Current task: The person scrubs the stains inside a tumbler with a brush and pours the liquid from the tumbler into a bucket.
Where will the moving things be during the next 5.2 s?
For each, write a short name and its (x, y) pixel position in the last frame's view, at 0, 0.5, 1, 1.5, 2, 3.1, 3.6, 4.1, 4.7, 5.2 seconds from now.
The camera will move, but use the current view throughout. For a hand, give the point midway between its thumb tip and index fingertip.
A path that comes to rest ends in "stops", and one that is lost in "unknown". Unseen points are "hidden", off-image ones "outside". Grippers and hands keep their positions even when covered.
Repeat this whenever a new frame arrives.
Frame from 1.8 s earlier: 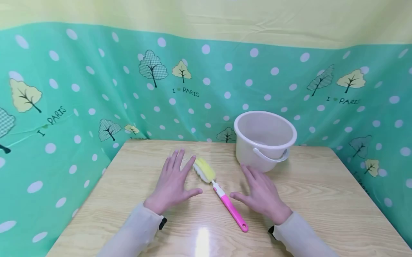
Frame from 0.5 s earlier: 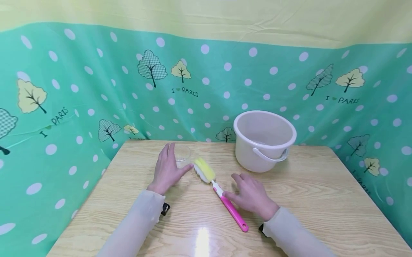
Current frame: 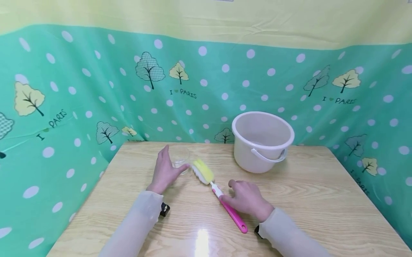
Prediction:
sponge brush with pink handle: (220, 194) (220, 194) (220, 195) (222, 193) (224, 188) (226, 182) (226, 180) (227, 177) (227, 173) (223, 169)
right hand: (224, 195) (224, 202) (222, 205) (225, 201) (226, 195) (226, 189) (227, 186) (227, 185) (226, 180) (223, 175)

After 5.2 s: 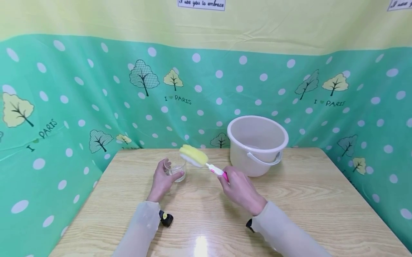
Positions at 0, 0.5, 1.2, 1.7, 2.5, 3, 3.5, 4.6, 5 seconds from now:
sponge brush with pink handle: (220, 173) (217, 171) (214, 168) (211, 163) (207, 157) (203, 152) (196, 150) (188, 149) (185, 147)
right hand: (219, 179) (216, 178) (215, 174) (213, 167) (211, 157) (206, 152) (197, 152) (191, 147) (187, 145)

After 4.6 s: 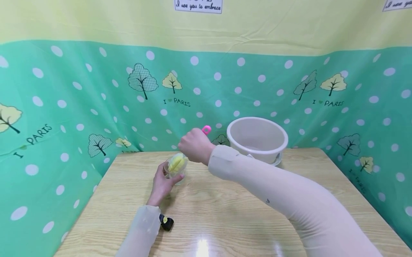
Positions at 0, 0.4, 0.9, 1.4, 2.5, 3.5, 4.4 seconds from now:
sponge brush with pink handle: (187, 151) (185, 149) (182, 148) (180, 149) (180, 148) (169, 152) (172, 150)
right hand: (191, 149) (187, 148) (182, 147) (178, 149) (177, 151) (167, 148) (169, 147)

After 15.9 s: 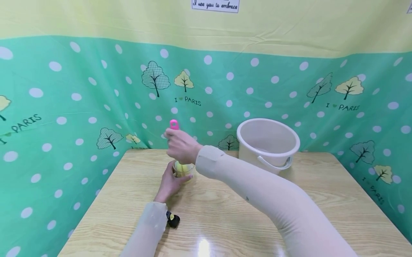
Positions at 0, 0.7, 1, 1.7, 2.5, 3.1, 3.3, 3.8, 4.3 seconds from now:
right hand: (176, 152) (175, 147) (180, 146) (184, 149) (183, 150) (176, 150) (176, 149) (180, 146) (182, 150)

